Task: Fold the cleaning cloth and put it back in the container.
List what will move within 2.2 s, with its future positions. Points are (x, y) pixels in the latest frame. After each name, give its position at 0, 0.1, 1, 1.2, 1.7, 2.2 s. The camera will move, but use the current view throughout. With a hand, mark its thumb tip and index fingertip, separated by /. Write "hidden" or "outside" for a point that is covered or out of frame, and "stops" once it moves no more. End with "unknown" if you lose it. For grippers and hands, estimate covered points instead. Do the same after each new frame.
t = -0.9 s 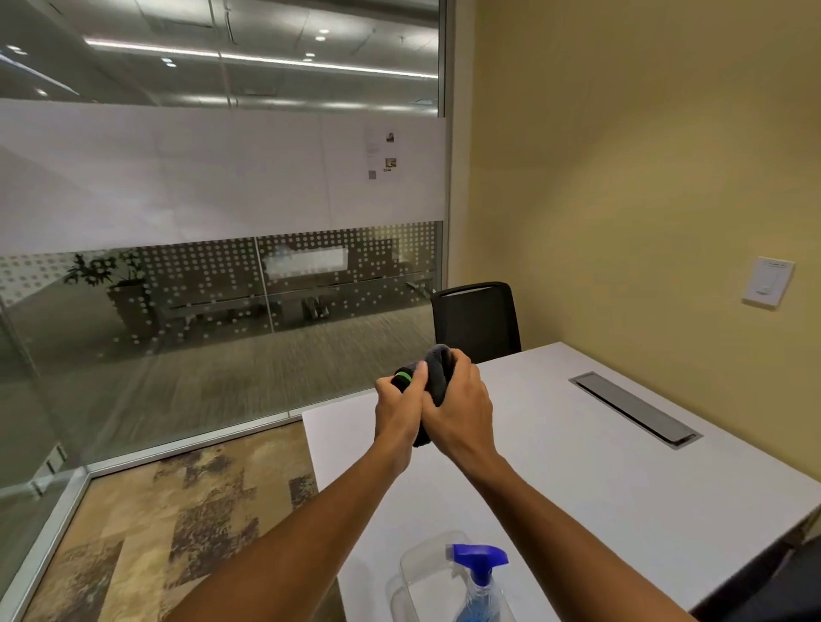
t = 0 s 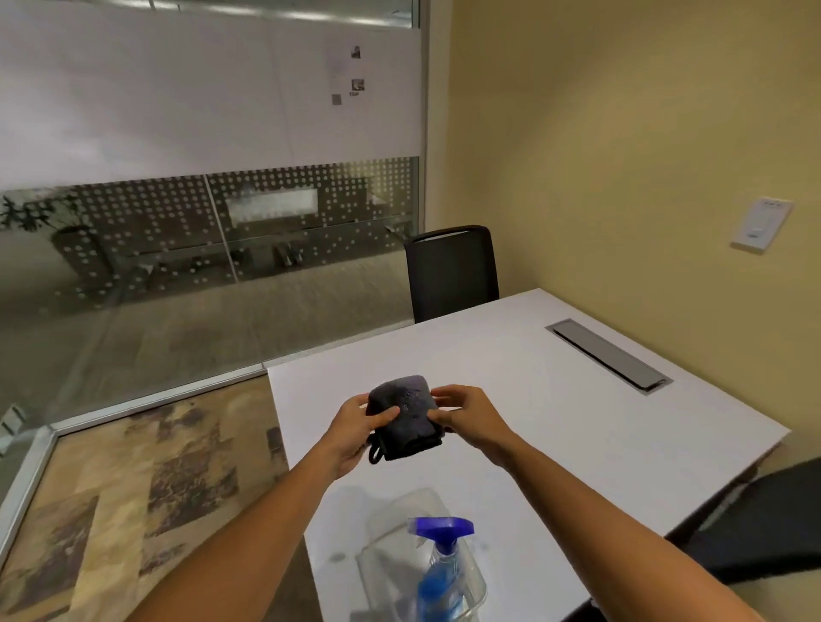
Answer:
dark gray cleaning cloth: (405, 417) (407, 435) (415, 530) stops
left hand: (395, 408)/(393, 397) (402, 438)/(401, 415) (399, 531)/(397, 524) (403, 529)/(397, 529) (415, 546)/(398, 527) (410, 549)/(409, 523)
right hand: (429, 412)/(431, 392) (430, 430)/(433, 411) (431, 524)/(435, 509) (431, 521)/(434, 508) (434, 517)/(433, 516) (421, 532)/(409, 507)

